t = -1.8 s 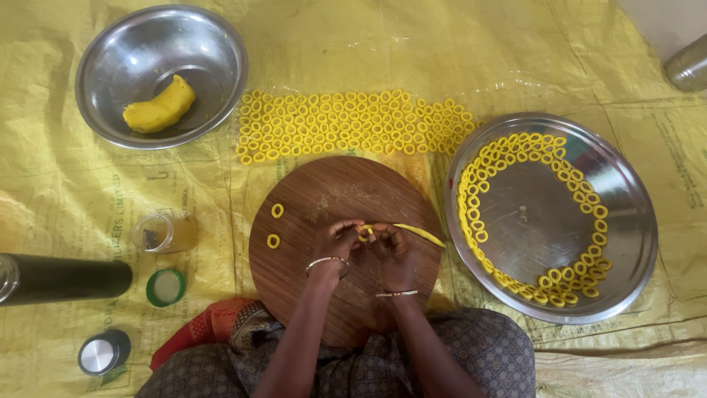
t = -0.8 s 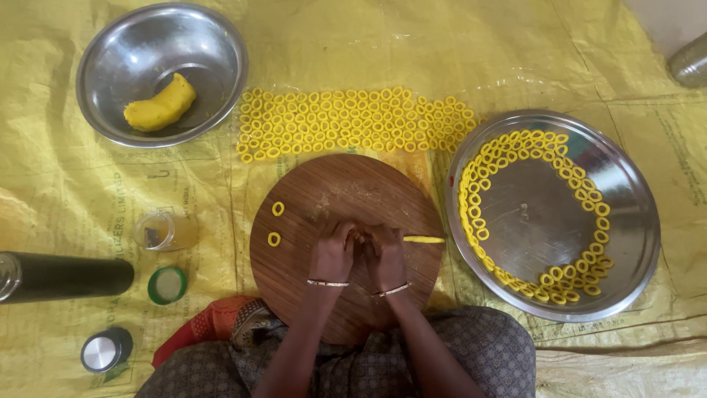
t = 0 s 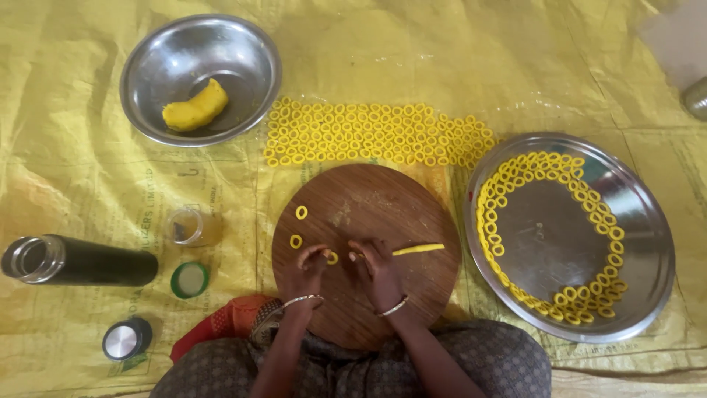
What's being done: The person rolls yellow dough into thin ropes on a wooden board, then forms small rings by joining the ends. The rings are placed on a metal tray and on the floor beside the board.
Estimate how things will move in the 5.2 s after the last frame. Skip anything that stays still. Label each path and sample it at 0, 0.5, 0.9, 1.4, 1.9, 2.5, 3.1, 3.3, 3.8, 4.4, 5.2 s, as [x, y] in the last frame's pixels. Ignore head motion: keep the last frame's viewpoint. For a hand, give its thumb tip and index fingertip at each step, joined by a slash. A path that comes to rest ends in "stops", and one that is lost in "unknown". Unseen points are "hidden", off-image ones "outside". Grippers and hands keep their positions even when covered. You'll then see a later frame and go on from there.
yellow dough rope: [404, 251] [404, 251] [404, 251] [404, 251] [404, 251] [404, 251] [395, 253] [394, 257] [392, 257] [361, 261] [359, 254]
small yellow dough ring: [331, 258] [346, 256] [352, 257] [353, 257] [316, 201] [313, 197] stops
left hand: [325, 257]/[324, 253] [338, 249]/[342, 248] [349, 252]/[350, 249] [351, 252]/[351, 255] [313, 197]/[311, 198] [309, 200]/[309, 200] [304, 199]/[305, 193] [299, 208]/[298, 194] [364, 264]/[362, 254] [329, 273]/[327, 257] [298, 284]/[303, 268]
right hand: [353, 258]/[352, 245] [356, 259]/[352, 250] [358, 255]/[356, 249] [367, 248]/[362, 241] [384, 237]/[379, 232] [394, 236]/[389, 229] [429, 238]/[427, 228] [429, 254]/[422, 235] [427, 255]/[425, 244] [399, 261]/[391, 245] [317, 268]/[331, 232]

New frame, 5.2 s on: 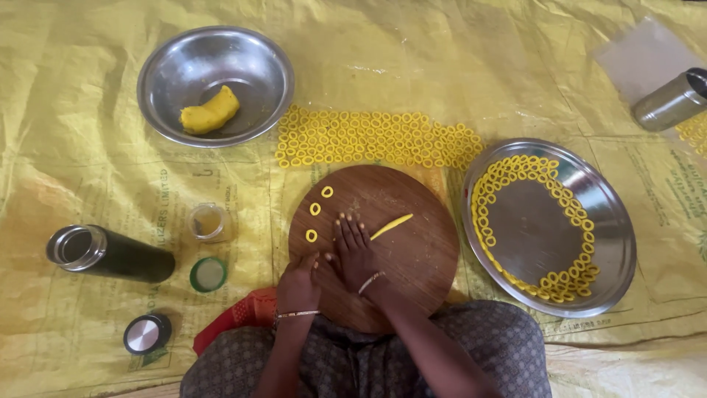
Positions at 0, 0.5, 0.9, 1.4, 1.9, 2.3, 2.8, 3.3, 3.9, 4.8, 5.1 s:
yellow dough rope: [378, 232] [370, 259] [369, 227] [365, 255] [368, 235] [372, 251] [371, 247] [374, 239] [365, 234] stops
left hand: [315, 267]/[318, 253] [313, 272]/[314, 245] [317, 281]/[315, 248] [321, 278]/[313, 242] [337, 280]/[310, 253] [365, 296]/[310, 256] [356, 255]/[357, 234] [345, 251]/[341, 244] [337, 284]/[328, 273] [334, 275]/[329, 279] [337, 270]/[330, 279]
right hand: [327, 255]/[339, 222] [341, 289]/[346, 256] [327, 247]/[333, 214] [341, 286]/[346, 251] [346, 245]/[354, 213] [366, 271]/[367, 243] [372, 275]/[371, 245] [402, 246]/[396, 234] [353, 261]/[358, 226] [351, 253]/[363, 218] [362, 262]/[370, 228]

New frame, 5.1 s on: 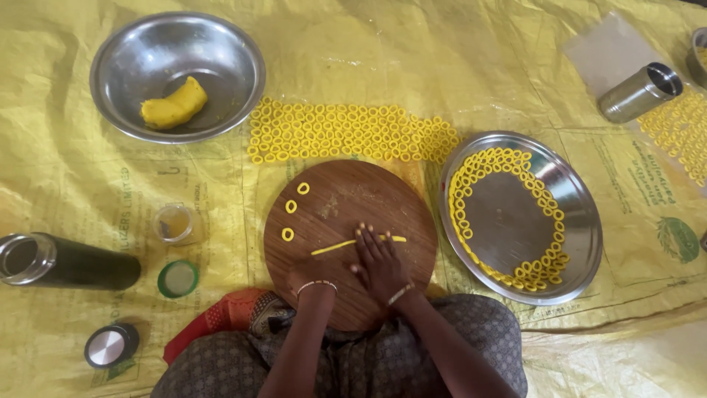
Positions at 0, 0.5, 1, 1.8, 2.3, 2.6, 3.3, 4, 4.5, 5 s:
yellow dough rope: [357, 241] [364, 249] [366, 242] [369, 242] [368, 238] [368, 236] [377, 226] [373, 223] [377, 233] [378, 234]
left hand: [325, 273]/[317, 283] [319, 282]/[316, 286] [323, 280]/[317, 284] [320, 283]/[316, 288] [318, 292]/[316, 293] unknown
right hand: [351, 265]/[359, 230] [355, 285]/[368, 246] [360, 275]/[376, 236] [366, 275]/[385, 234] [385, 252]/[385, 222] [374, 264]/[381, 231] [378, 253]/[395, 217] [373, 238]/[392, 204] [385, 265]/[402, 228] [393, 266]/[405, 229]

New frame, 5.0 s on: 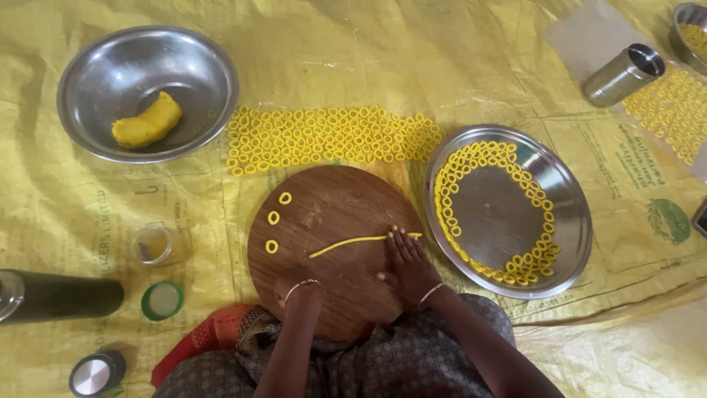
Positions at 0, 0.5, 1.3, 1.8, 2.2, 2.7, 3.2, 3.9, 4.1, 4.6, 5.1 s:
left hand: [309, 295]/[306, 296] [308, 300]/[304, 300] [309, 300]/[304, 301] [308, 298]/[307, 301] [309, 296]/[305, 297] [309, 283]/[306, 286] [312, 253]/[309, 247] [331, 240]/[327, 242] [330, 241]/[327, 245] [328, 240]/[330, 243] [333, 238]/[327, 237]
right hand: [381, 270]/[391, 232] [359, 252]/[373, 218] [344, 252]/[359, 217] [345, 278]/[355, 241] [331, 245]/[347, 209] [331, 273]/[340, 237] [364, 245]/[360, 235] [345, 254]/[347, 244] [344, 252]/[344, 243] [350, 252]/[342, 246] [354, 245]/[353, 241]

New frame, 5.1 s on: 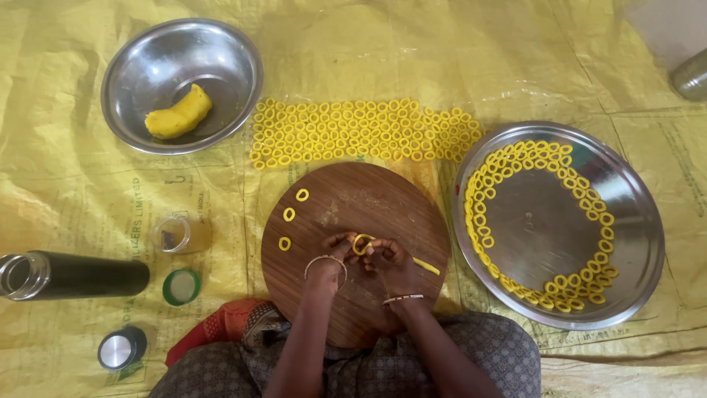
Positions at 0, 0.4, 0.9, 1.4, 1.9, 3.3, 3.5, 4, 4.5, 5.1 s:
small yellow dough ring: [361, 244] [358, 247] [356, 247] [352, 245] [338, 243] [349, 245] [349, 244] [331, 254] [301, 261] [301, 261]
left hand: [351, 238]/[348, 235] [354, 237]/[353, 236] [356, 243]/[356, 239] [349, 250]/[350, 230] [337, 241]/[337, 237] [339, 242]/[341, 242] [339, 241]/[341, 238] [326, 251]/[327, 248] [290, 265]/[290, 240] [356, 245]/[354, 242]
right hand: [369, 248]/[370, 243] [368, 247]/[367, 240] [374, 242]/[368, 232] [364, 251]/[360, 242] [354, 251]/[352, 240] [358, 243]/[354, 237] [360, 243]/[354, 237] [373, 235]/[369, 223] [406, 262]/[406, 243] [410, 247]/[410, 236]

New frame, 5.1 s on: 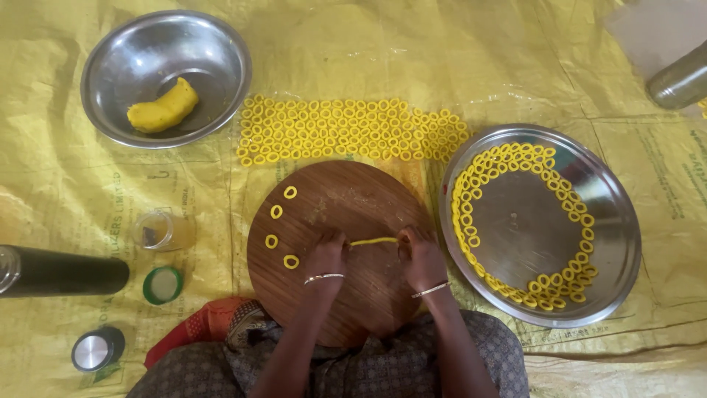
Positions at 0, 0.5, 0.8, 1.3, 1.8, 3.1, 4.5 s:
yellow dough rope: [378, 240] [355, 215] [358, 212] [357, 211] [358, 211] [366, 208] [369, 208]
small yellow dough ring: hidden hidden hidden hidden [356, 228] [356, 235] [332, 231]
left hand: [347, 245]/[345, 242] [335, 243]/[332, 240] [339, 244]/[339, 241] [351, 231]/[352, 230] [341, 222]/[343, 226] [355, 232]/[355, 229] [327, 228]/[327, 225]
right hand: [401, 248]/[401, 237] [343, 258]/[349, 247] [353, 254]/[351, 244] [369, 242]/[368, 235] [370, 229]/[365, 227] [369, 229]/[363, 219] [350, 241]/[347, 231]

